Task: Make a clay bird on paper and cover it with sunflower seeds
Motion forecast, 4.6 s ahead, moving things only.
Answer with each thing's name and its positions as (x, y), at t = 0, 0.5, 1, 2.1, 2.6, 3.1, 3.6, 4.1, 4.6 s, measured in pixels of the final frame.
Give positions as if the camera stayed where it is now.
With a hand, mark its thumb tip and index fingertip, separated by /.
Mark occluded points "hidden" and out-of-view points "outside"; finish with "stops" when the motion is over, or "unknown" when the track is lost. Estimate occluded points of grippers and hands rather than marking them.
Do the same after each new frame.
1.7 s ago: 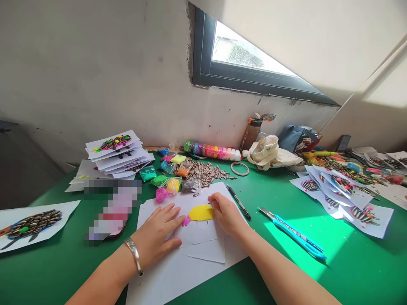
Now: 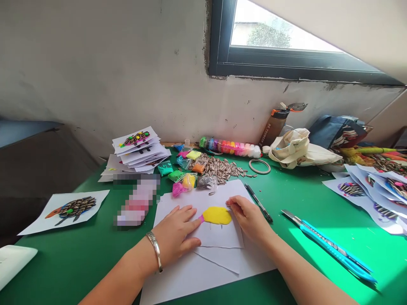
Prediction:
left hand: (197, 242)/(204, 220) (196, 244)/(204, 220) (197, 243)/(204, 217) (194, 243)/(199, 217) (177, 213)/(178, 197) (186, 213)/(186, 198) (201, 236)/(201, 214) (194, 237)/(198, 217) (194, 237)/(200, 219)
right hand: (232, 204)/(228, 206) (233, 204)/(228, 206) (233, 204)/(229, 206) (233, 206)/(229, 208) (233, 207)/(229, 209) (234, 207)/(229, 208) (234, 206)/(229, 207) (233, 205)/(229, 207) (214, 217)/(207, 223)

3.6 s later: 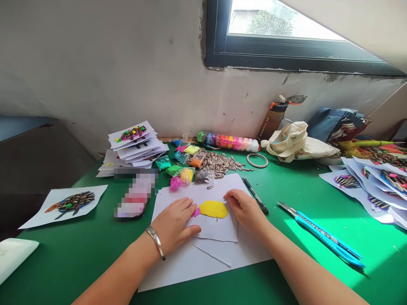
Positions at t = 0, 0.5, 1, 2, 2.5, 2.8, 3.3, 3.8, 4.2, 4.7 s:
left hand: (198, 228)/(198, 206) (191, 229)/(196, 209) (191, 229)/(197, 211) (191, 230)/(197, 215) (191, 230)/(197, 215) (191, 231)/(197, 213) (191, 230)/(198, 212) (189, 230)/(197, 205) (190, 229)/(194, 210) (187, 228)/(194, 201)
right hand: (230, 198)/(225, 199) (230, 198)/(225, 199) (210, 209)/(203, 215) (205, 211)/(198, 215) (205, 211)/(198, 215) (204, 211)/(198, 216) (205, 210)/(199, 214) (203, 203)/(198, 208) (195, 204)/(192, 212) (197, 205)/(192, 211)

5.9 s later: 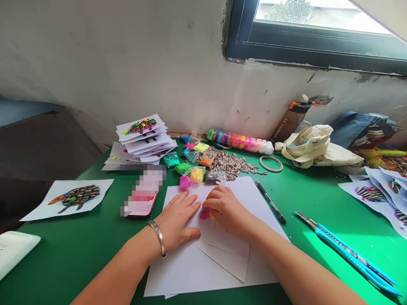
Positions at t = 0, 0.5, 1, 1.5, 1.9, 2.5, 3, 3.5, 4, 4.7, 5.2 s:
right hand: (208, 209)/(203, 214) (211, 208)/(205, 213) (204, 211)/(202, 218) (205, 209)/(203, 217) (201, 214)/(200, 218) (205, 209)/(203, 217) (205, 209)/(204, 218) (239, 202)/(232, 204) (223, 221)/(213, 213) (206, 236)/(201, 216) (205, 236)/(201, 214)

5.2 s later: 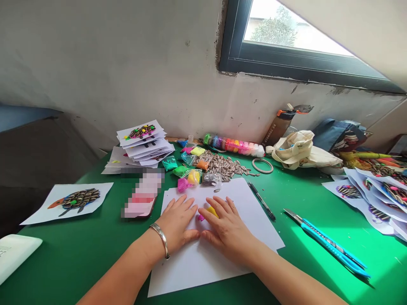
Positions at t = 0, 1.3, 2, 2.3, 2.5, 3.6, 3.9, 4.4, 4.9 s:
right hand: (203, 233)/(198, 214) (204, 238)/(200, 219) (211, 240)/(205, 219) (211, 242)/(204, 221) (212, 240)/(205, 222) (216, 233)/(208, 212) (216, 232)/(211, 205) (212, 240)/(206, 211) (213, 239)/(206, 212)

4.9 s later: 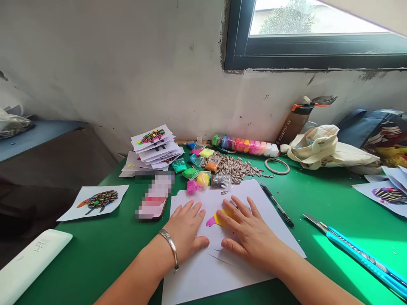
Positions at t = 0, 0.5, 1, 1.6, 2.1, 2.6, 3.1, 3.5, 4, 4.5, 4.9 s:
left hand: (207, 241)/(207, 214) (206, 238)/(206, 213) (205, 237)/(204, 212) (231, 243)/(229, 213) (238, 251)/(234, 214) unknown
right hand: (224, 243)/(216, 214) (246, 203)/(240, 189) (240, 199)/(232, 201) (239, 200)/(237, 205) (239, 201)/(238, 204) (239, 201)/(238, 205) (243, 199)/(239, 202) (246, 197)/(241, 200) (248, 199)/(238, 198) (248, 199)/(239, 197) (234, 178)/(235, 185)

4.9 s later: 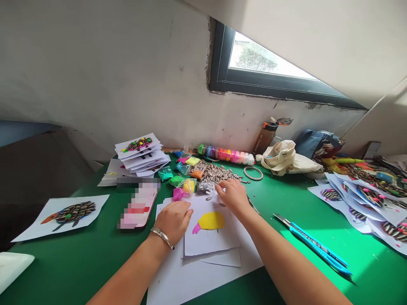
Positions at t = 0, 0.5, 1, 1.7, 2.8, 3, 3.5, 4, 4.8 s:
small plastic bag of gray clay: (206, 187) (205, 189) (196, 217) (199, 225) (198, 218) (198, 219) (201, 220) (203, 219) (188, 201)
left hand: (190, 208)/(191, 209) (191, 209)/(194, 209) (203, 209)/(204, 204) (207, 219)/(207, 210) (207, 216)/(206, 205) (208, 217)/(206, 208) (211, 218)/(209, 210) (210, 218)/(208, 209) (195, 203)/(190, 191)
right hand: (218, 185)/(219, 191) (213, 189)/(213, 192) (208, 210)/(209, 214) (214, 211)/(217, 225) (209, 224)/(204, 217) (207, 227)/(201, 224) (209, 227)/(208, 233) (210, 228)/(216, 223) (231, 196)/(227, 201)

